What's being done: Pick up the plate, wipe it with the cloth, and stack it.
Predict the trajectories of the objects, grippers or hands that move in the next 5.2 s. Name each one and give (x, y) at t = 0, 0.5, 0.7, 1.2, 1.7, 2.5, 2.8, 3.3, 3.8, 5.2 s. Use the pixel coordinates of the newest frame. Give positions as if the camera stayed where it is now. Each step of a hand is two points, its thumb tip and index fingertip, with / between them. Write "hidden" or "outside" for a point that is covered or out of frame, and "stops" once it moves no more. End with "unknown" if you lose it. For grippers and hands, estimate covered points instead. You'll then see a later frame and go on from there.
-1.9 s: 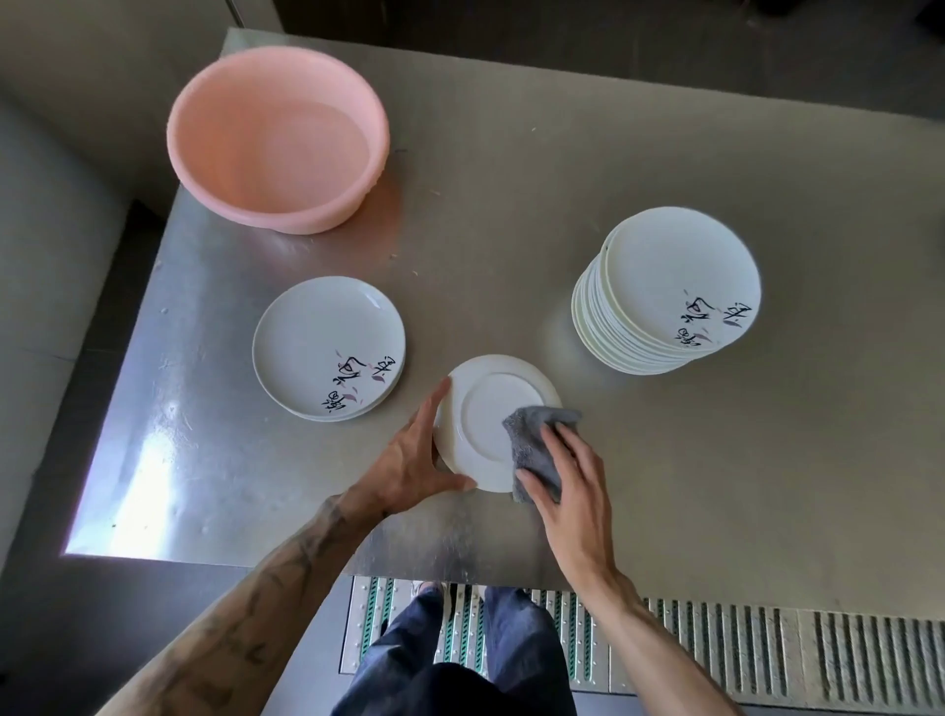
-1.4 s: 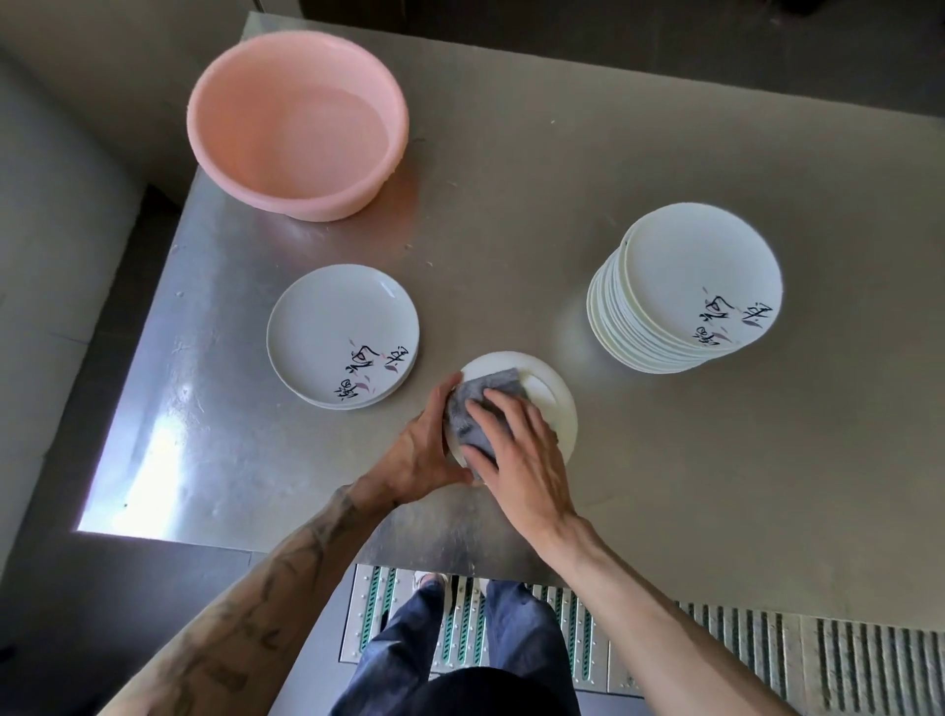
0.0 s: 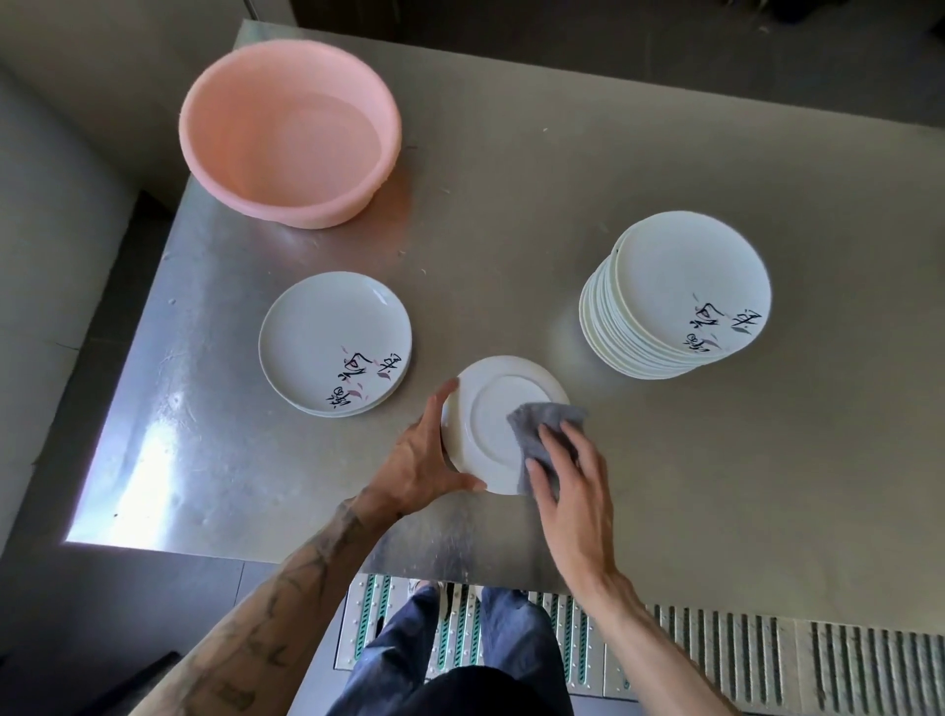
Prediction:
gray cloth: (540, 438) (510, 386) (532, 391) (479, 426) (523, 386) (553, 439) (559, 440) (563, 432) (570, 424) (533, 438)
white plate with calligraphy: (506, 425) (502, 421) (503, 422) (505, 421) (504, 421) (502, 401) (527, 314) (712, 265) (698, 275) (694, 284)
left hand: (485, 487)/(454, 383) (483, 483)/(448, 382) (485, 483)/(450, 382) (480, 481)/(452, 384) (482, 483)/(447, 381) (472, 427)/(460, 405) (493, 347)/(486, 340) (643, 276)/(644, 271) (645, 317)/(637, 300) (294, 325)/(278, 299)
right hand: (530, 467)/(543, 431) (526, 394)/(518, 363) (544, 410)/(545, 377) (475, 453)/(475, 424) (530, 385)/(532, 366) (571, 458)/(568, 438) (577, 455)/(573, 435) (583, 447)/(576, 426) (589, 440)/(583, 420) (554, 451)/(548, 432)

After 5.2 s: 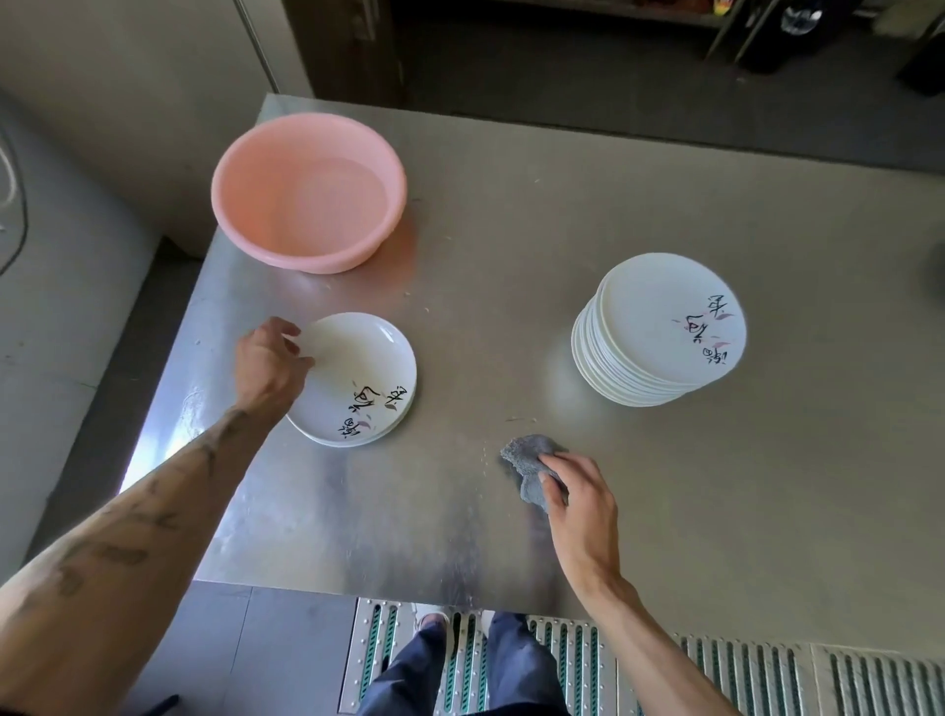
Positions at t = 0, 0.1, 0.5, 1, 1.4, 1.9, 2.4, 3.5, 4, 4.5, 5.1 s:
gray cloth: (530, 464) (530, 464) (530, 466) (522, 458) (544, 441) (527, 445) (507, 435) (513, 428) (542, 459) (539, 453) (540, 450)
white plate with calligraphy: (350, 376) (349, 378) (351, 381) (373, 386) (497, 450) (515, 459) (519, 459) stops
left hand: (309, 362)/(295, 339) (309, 360)/(291, 340) (299, 364)/(287, 352) (305, 363)/(309, 353) (440, 414)/(449, 407) (496, 512)/(465, 416) (503, 511)/(466, 414) (506, 516)/(468, 413) stops
right hand: (550, 476)/(544, 458) (550, 477)/(543, 459) (551, 480)/(545, 460) (544, 471)/(538, 451) (562, 458)/(557, 437) (530, 468)/(533, 432) (505, 464)/(512, 424) (511, 450)/(517, 410) (540, 493)/(539, 449) (544, 486)/(540, 445) (541, 477)/(549, 437)

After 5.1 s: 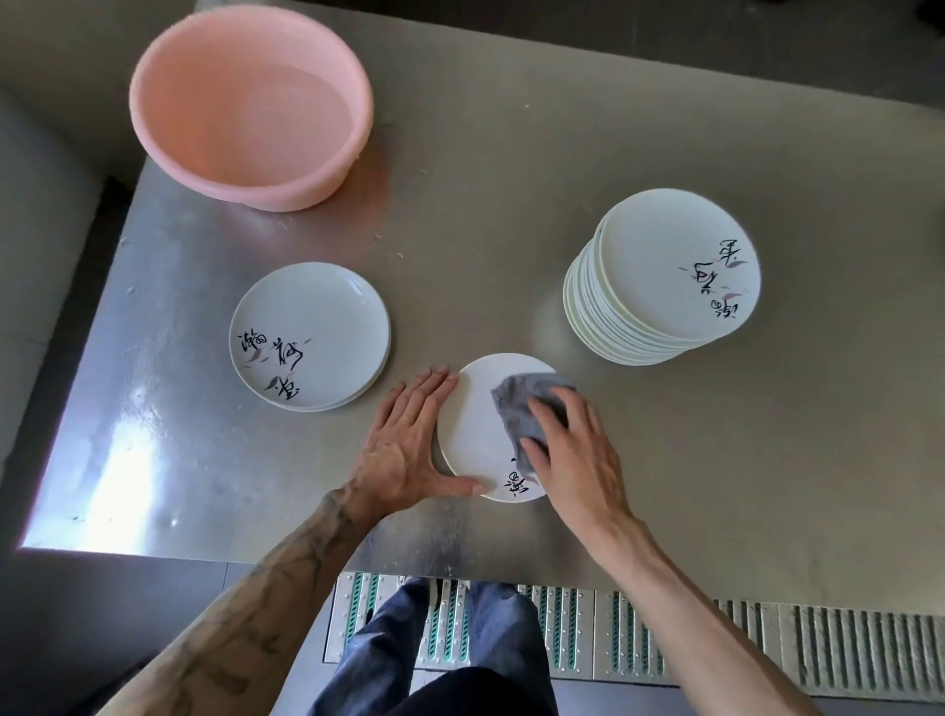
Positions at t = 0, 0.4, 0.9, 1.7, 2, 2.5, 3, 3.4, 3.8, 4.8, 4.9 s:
gray cloth: (527, 412) (478, 413) (533, 421) (557, 426) (557, 447) (599, 410) (528, 385) (461, 365) (472, 367) (484, 421) (466, 402)
white plate with calligraphy: (508, 427) (509, 425) (508, 429) (507, 429) (510, 430) (513, 395) (490, 405) (488, 409) (491, 412) stops
left hand: (488, 489)/(448, 376) (488, 484)/(449, 378) (488, 489)/(450, 379) (489, 490)/(448, 379) (482, 503)/(450, 387) (483, 437)/(465, 421) (475, 465)/(432, 363) (473, 473)/(436, 372) stops
right hand: (527, 442)/(536, 398) (470, 448)/(465, 403) (539, 459)/(532, 415) (556, 459)/(554, 425) (563, 463)/(554, 444) (615, 421)/(615, 398) (540, 397)/(535, 377) (454, 397)/(442, 366) (480, 371)/(468, 344) (476, 450)/(482, 412) (456, 432)/(464, 391)

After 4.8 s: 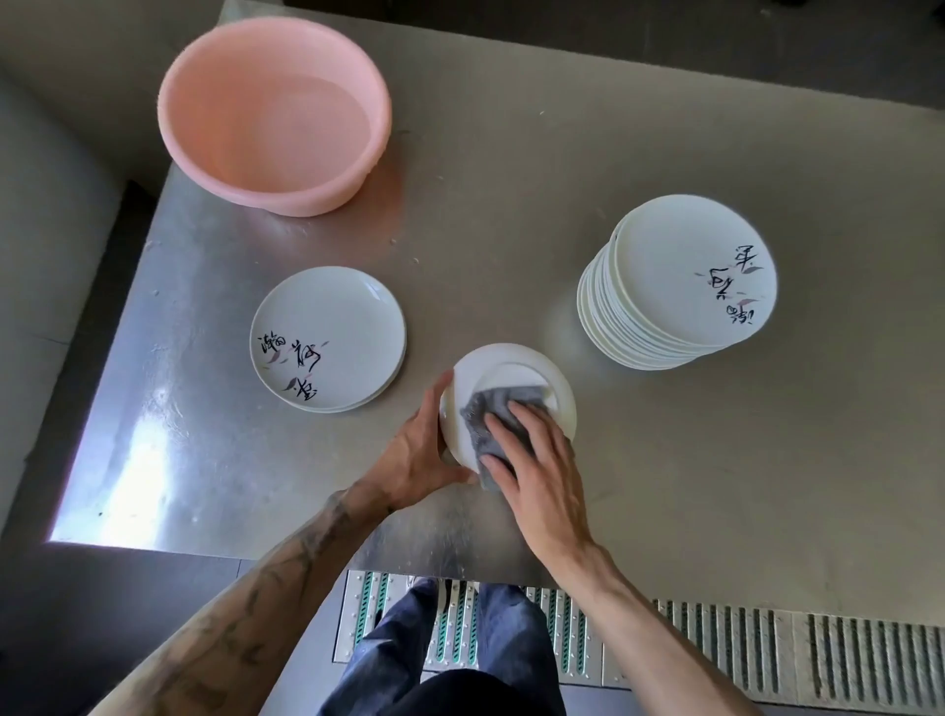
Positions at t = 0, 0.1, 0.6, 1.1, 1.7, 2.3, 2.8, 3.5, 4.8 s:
gray cloth: (498, 424) (480, 405) (471, 375) (491, 364) (476, 381) (556, 450) (553, 428) (554, 411) (573, 429)
white plate with calligraphy: (508, 413) (509, 412) (507, 411) (509, 414) (518, 421) (521, 432) (518, 421) (521, 429) (616, 245)
left hand: (479, 477)/(450, 376) (481, 475)/(453, 376) (485, 473)/(451, 377) (489, 478)/(454, 375) (490, 483)/(461, 392) (486, 490)/(465, 385) (496, 484)/(460, 382) (492, 492)/(463, 389) (547, 298)/(586, 217)
right hand: (490, 453)/(496, 415) (471, 434)/(478, 394) (465, 384)/(474, 358) (487, 369)/(495, 344) (474, 406)/(472, 373) (543, 479)/(565, 440) (545, 448)/(567, 409) (551, 425)/(563, 386) (585, 450)/(584, 419)

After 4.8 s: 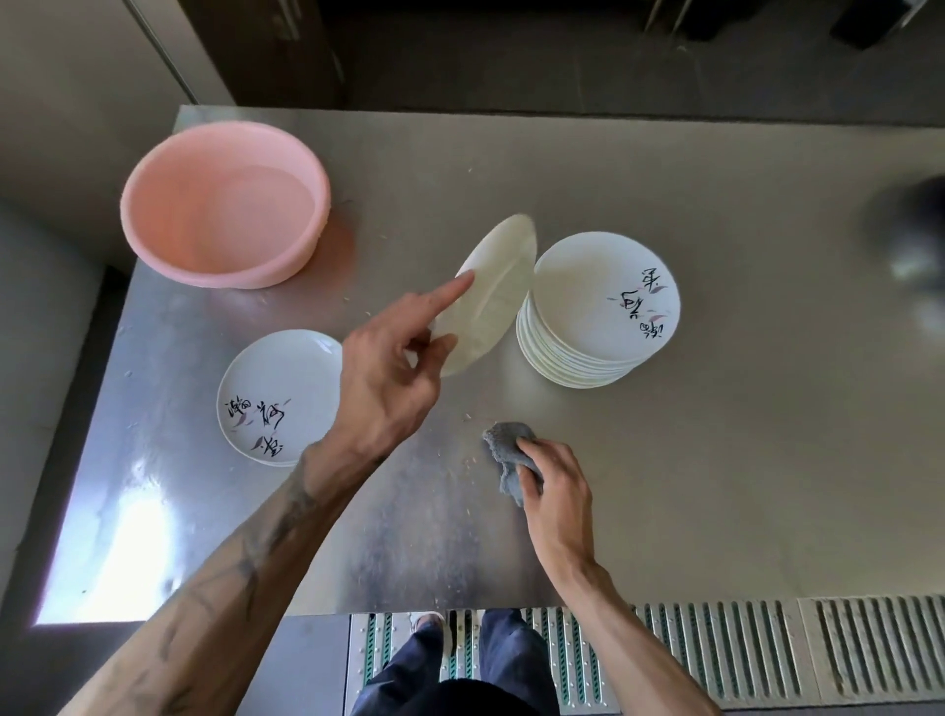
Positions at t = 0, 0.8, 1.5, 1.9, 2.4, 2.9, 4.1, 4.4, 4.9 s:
gray cloth: (509, 453) (502, 441) (500, 436) (501, 436) (494, 437) (481, 444) (461, 448) (433, 447) (424, 450)
white plate with calligraphy: (484, 295) (570, 269) (574, 287) (587, 293) stops
white plate with calligraphy: (286, 396) (286, 396) (286, 396) (286, 396) (286, 396) (280, 400) (454, 454) stops
left hand: (444, 344)/(459, 275) (555, 301)/(563, 298) (554, 350)/(555, 345) (561, 331)/(546, 273) (454, 334)/(445, 302) (272, 411)/(225, 369) (441, 476)/(410, 415) (443, 501)/(400, 415) (449, 511)/(399, 419)
right hand: (523, 471)/(518, 443) (517, 455)/(512, 427) (516, 448)/(512, 421) (516, 448)/(513, 422) (510, 452)/(505, 423) (494, 459)/(487, 426) (466, 472)/(466, 436) (426, 475)/(423, 440) (428, 476)/(418, 441)

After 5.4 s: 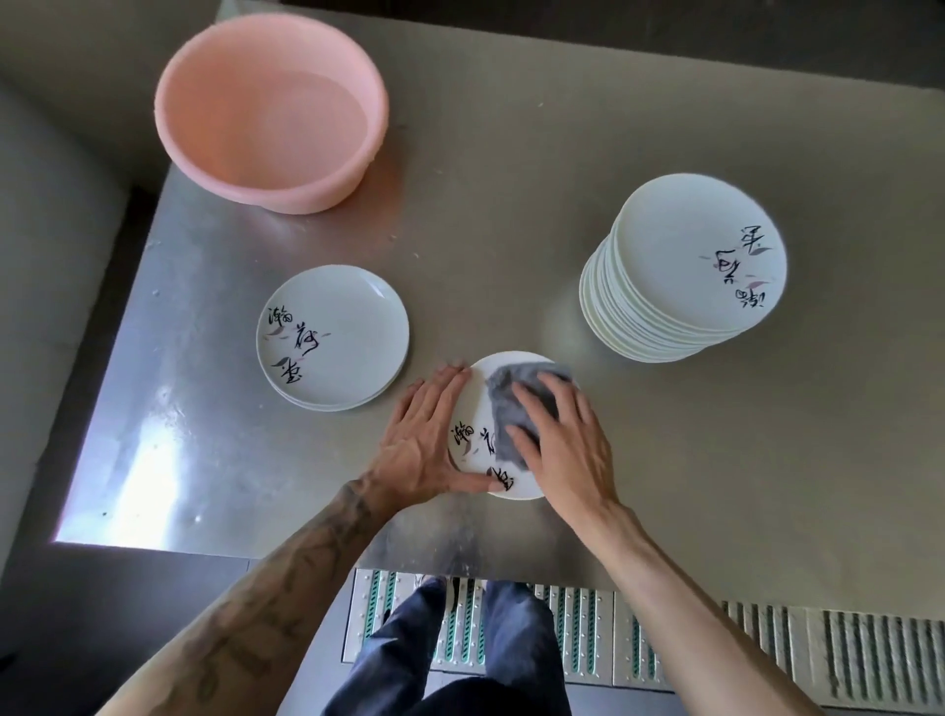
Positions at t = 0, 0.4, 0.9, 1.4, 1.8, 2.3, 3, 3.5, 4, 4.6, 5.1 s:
gray cloth: (521, 404) (530, 427) (521, 388) (500, 428) (495, 442) (497, 398) (553, 424) (583, 431) (626, 395) (553, 387) (487, 375)
white plate with calligraphy: (517, 425) (516, 423) (518, 425) (518, 424) (521, 426) (518, 423) (518, 424) (526, 428) (532, 407) (508, 418) (506, 417)
left hand: (505, 485)/(460, 372) (505, 489)/(459, 372) (504, 490)/(464, 370) (506, 485)/(461, 373) (505, 487)/(463, 372) (506, 486)/(461, 372) (506, 488)/(464, 372) (507, 507)/(469, 379) (500, 461)/(486, 408) (488, 481)/(450, 369) (488, 479)/(449, 374)
right hand: (516, 430)/(521, 388) (531, 462)/(524, 420) (522, 420)/(519, 378) (505, 469)/(497, 429) (500, 484)/(493, 441) (497, 434)/(494, 387) (559, 455)/(552, 413) (599, 446)/(593, 425) (650, 413)/(645, 392) (565, 400)/(559, 384) (494, 385)/(484, 359)

